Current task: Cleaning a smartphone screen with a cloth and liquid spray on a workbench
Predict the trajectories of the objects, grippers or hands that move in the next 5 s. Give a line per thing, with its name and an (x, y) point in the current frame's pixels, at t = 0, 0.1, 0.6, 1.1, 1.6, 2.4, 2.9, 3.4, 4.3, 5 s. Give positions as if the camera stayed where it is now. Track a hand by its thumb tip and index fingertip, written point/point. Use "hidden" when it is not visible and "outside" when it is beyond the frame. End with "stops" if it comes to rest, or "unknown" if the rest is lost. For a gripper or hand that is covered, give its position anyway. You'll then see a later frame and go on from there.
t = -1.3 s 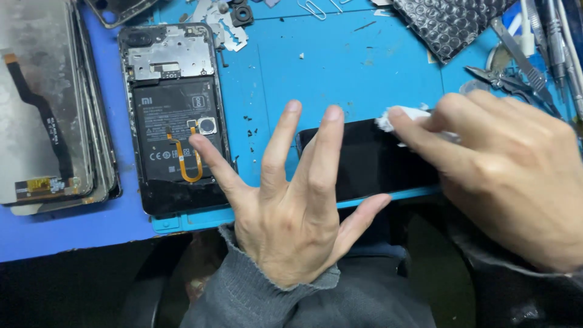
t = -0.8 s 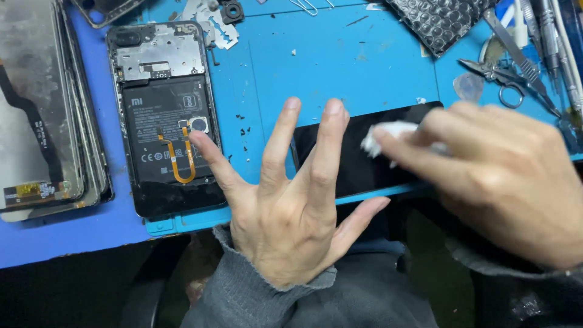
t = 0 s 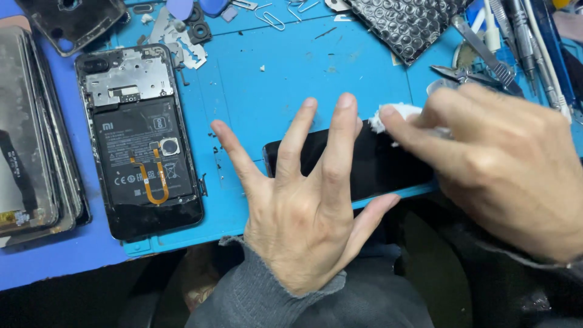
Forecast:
crumpled white cloth: (401, 118) (384, 152) (397, 159) (406, 155) (429, 132) (392, 180) (392, 184) (398, 164) (409, 164) (370, 196)
left hand: (404, 196)/(352, 113) (399, 195)/(357, 114) (412, 221)/(374, 117) (421, 226)/(370, 118) (419, 232)/(371, 115) (429, 243)/(374, 121) (423, 232)/(373, 121) (420, 232)/(374, 122) (374, 220)/(325, 119) (343, 224)/(295, 130)
right hand: (425, 122)/(390, 108) (405, 148)/(379, 134) (435, 167)/(387, 153) (424, 175)/(398, 150) (461, 166)/(417, 126) (404, 216)/(386, 179) (406, 224)/(388, 183) (415, 203)/(391, 165) (448, 179)/(403, 160) (394, 210)/(355, 187)

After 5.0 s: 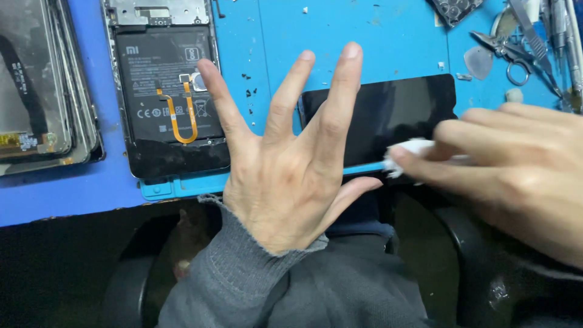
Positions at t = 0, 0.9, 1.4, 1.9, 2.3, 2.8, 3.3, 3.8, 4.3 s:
crumpled white cloth: (410, 153) (366, 136) (345, 149) (381, 151) (440, 115) (574, 107) outside outside outside
black smartphone screen panel: (379, 122) (379, 122) (379, 122) (379, 122) (379, 122) (379, 122) (384, 126) (483, 96) (510, 169)
left hand: (373, 184)/(357, 67) (372, 191)/(353, 72) (355, 208)/(145, 103) (380, 182)/(290, 88) (408, 173)/(411, 58) (443, 155)/(507, 27) (464, 139)/(530, 21) outside (541, 197)/outside
right hand: (433, 168)/(394, 143) (375, 161)/(353, 134) (366, 161)/(332, 143) (398, 166)/(368, 143) (459, 132)/(433, 109) (571, 119)/(572, 88) (579, 108)/outside outside outside

